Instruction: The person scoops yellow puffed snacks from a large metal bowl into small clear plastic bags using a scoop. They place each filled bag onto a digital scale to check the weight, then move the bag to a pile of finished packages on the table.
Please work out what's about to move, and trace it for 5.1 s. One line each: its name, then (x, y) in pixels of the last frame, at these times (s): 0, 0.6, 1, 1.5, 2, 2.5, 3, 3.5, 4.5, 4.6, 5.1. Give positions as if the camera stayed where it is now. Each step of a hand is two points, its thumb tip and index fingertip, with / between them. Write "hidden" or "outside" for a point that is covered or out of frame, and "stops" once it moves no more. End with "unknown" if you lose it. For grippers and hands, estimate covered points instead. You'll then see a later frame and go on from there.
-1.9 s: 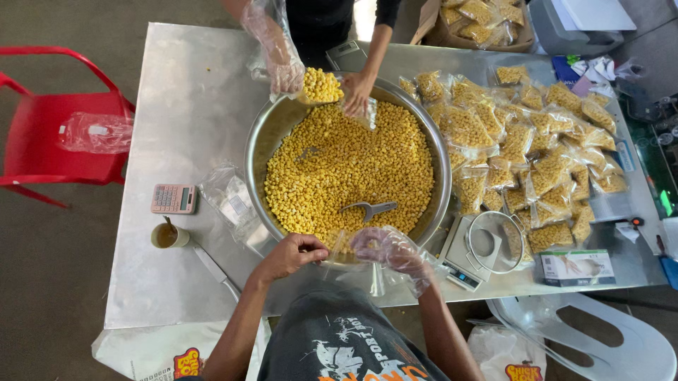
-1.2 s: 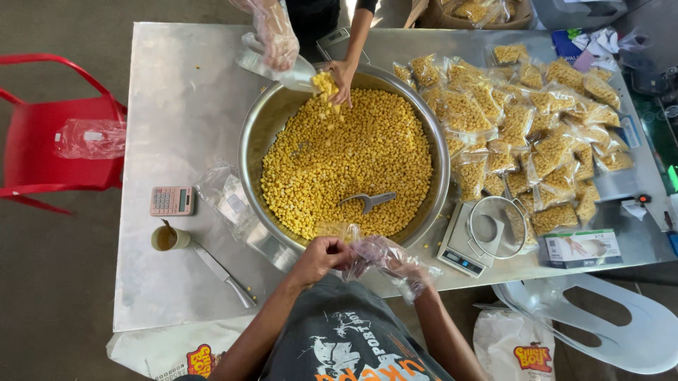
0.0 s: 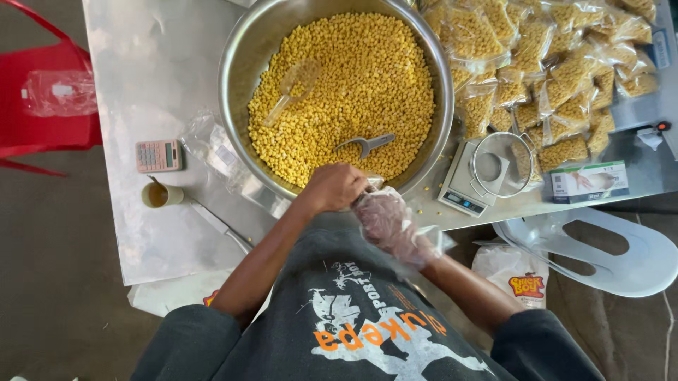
gray plastic scoop: (363, 145) (363, 145) (358, 156) (346, 164) (351, 146) (389, 114) (385, 109) (382, 95) (370, 147) (376, 136) (388, 111)
small clear plastic snack bag: (366, 185) (291, 154) (307, 166) (264, 183) (305, 157) (310, 131) (334, 128) (341, 119) (316, 147) (320, 144) (346, 128)
left hand: (366, 181)/(368, 183) (354, 189)/(356, 143) (326, 175)/(301, 143) (283, 188)/(258, 164) (316, 174)/(293, 134) (345, 153)/(334, 104) (355, 146)/(345, 97) (364, 144)/(351, 94) (333, 167)/(314, 126) (336, 164)/(318, 124) (364, 150)/(346, 105)
right hand: (361, 198)/(352, 190) (373, 196)/(349, 179) (378, 151)/(374, 147) (352, 166)/(351, 165) (368, 155)/(363, 141) (412, 121)/(405, 101) (412, 101)/(402, 90) (397, 69)/(403, 76) (388, 151)/(379, 136) (400, 138)/(393, 123) (417, 98)/(400, 85)

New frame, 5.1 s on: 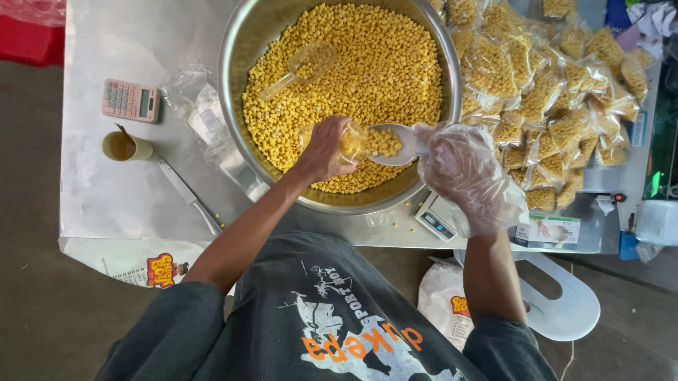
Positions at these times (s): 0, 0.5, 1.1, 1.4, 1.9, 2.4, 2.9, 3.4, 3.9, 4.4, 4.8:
gray plastic scoop: (394, 144) (371, 163) (363, 159) stops
small clear plastic snack bag: (344, 143) (356, 149) (358, 159) (380, 166) (474, 189) (462, 211) (462, 211) (462, 211) (467, 208) (405, 193) (323, 164)
left hand: (356, 170)/(351, 119) (360, 177)/(354, 124) (366, 187)/(365, 132) (355, 188)/(349, 125) (318, 182)/(315, 158) (316, 189)/(315, 177) (332, 213)/(332, 209) (319, 214)/(316, 211) (386, 244)/(385, 241) (395, 186)/(397, 178) (328, 165)/(323, 159)
right hand: (431, 151)/(418, 132) (386, 162)/(388, 152) (371, 170)/(373, 152) (392, 169)/(393, 159) (500, 211)/(497, 206) (443, 244)/(445, 242) (387, 280)/(385, 277) (440, 248)/(436, 245) (471, 220)/(468, 216) (471, 223)/(469, 207) (369, 212)/(366, 178)

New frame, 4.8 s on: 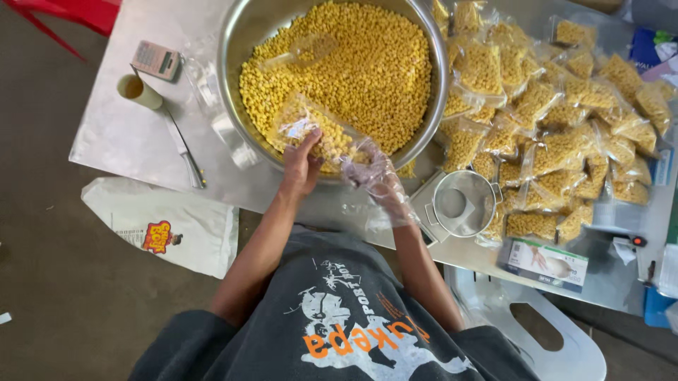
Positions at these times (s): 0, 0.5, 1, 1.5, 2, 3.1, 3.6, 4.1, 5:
small clear plastic snack bag: (316, 132) (271, 104) (343, 150) (433, 206) (424, 197) (428, 206) (377, 137) (313, 94) (318, 140)
left hand: (320, 132)/(317, 130) (244, 93)/(255, 94) (329, 134)/(344, 149) (346, 186)/(349, 195) (312, 196)/(313, 200) (313, 198)/(313, 202) (352, 145)/(367, 152) (311, 98)/(307, 93) (299, 131)/(313, 134)
right hand: (345, 167)/(350, 144) (306, 109)/(315, 94) (363, 161)/(356, 154) (433, 224)/(441, 219) (399, 242)/(402, 240) (424, 227)/(421, 231) (400, 167)/(395, 163) (324, 133)/(334, 114) (315, 130)/(315, 102)

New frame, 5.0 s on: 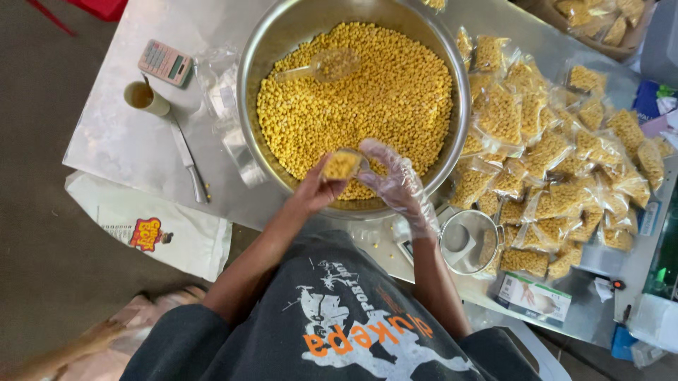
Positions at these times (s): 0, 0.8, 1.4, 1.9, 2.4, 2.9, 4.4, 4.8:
small clear plastic snack bag: (341, 166) (374, 176) (380, 183) (382, 186) (361, 197) (353, 190) (392, 164) (591, 41)
left hand: (326, 158)/(340, 162) (382, 178)/(376, 168) (389, 191)/(384, 181) (390, 191)/(399, 183) (380, 195)/(383, 194) (347, 178)/(348, 174) (354, 153)/(352, 152) (271, 176)/(273, 178)
right hand: (361, 176)/(366, 148) (384, 172)/(394, 158) (399, 189)/(408, 185) (448, 216)/(448, 185) (390, 211)/(395, 188) (376, 197)/(372, 187) (402, 180)/(393, 169) (490, 110)/(480, 105)

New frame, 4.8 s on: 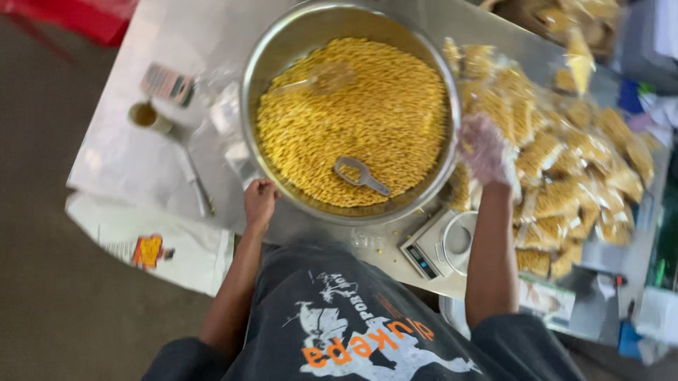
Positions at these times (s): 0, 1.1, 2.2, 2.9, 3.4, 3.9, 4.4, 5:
gray plastic scoop: (358, 175) (358, 175) (358, 175) (358, 175) (358, 175) (358, 175) (340, 187) (311, 178)
small clear plastic snack bag: (578, 58) (535, 61) stops
small clear plastic snack bag: hidden (259, 175) (336, 165) (337, 177) (350, 195) (308, 165) (292, 185) (270, 189)
left hand: (272, 185)/(273, 187) (255, 182)/(254, 188) (351, 198)/(346, 199) (359, 200)/(349, 197) (360, 187)/(350, 200) (352, 216)/(367, 166) (310, 201)/(294, 156) (284, 199)/(265, 159)
right hand: (486, 122)/(476, 118) (371, 201)/(369, 198) (349, 192)/(346, 189) (355, 196)/(351, 197) (364, 218)/(350, 202) (365, 216)/(340, 198) (347, 203)/(353, 197) (306, 188)/(310, 177)

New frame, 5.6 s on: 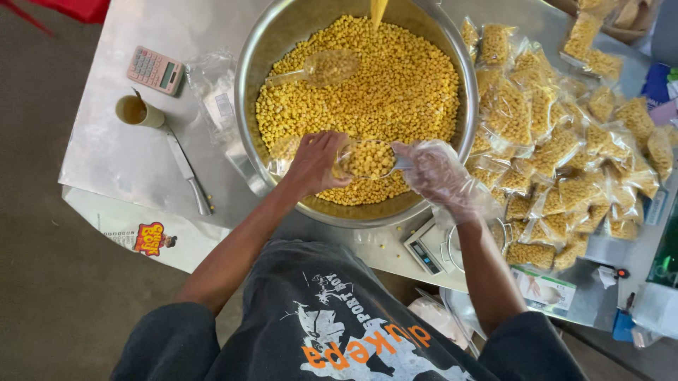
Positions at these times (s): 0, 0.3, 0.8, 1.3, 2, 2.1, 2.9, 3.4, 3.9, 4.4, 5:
gray plastic scoop: (376, 159) (392, 161) (418, 159) (349, 183) (382, 161) (381, 163) (392, 199) stops
small clear plastic snack bag: (312, 159) (344, 158) (358, 160) (301, 159) (315, 161) (319, 161) (364, 171) (408, 191) (344, 112) (327, 121) (330, 140)
left hand: (351, 184)/(345, 135) (372, 183)/(368, 132) (378, 179)/(369, 137) (320, 176)/(295, 134) (352, 182)/(347, 139) (358, 186)/(357, 140) (374, 197)/(372, 154) (379, 192)/(363, 162) (358, 140)/(341, 117) (332, 141)/(316, 121) (313, 136)/(326, 134)
right hand: (408, 166)/(394, 144) (414, 152)/(408, 143) (437, 151)/(441, 141) (351, 184)/(351, 181) (416, 175)/(409, 151) (418, 170)/(405, 153) (403, 194)/(407, 176) (440, 213)/(435, 208) (409, 156)/(388, 146) (387, 143)/(369, 139) (374, 153)/(372, 143)

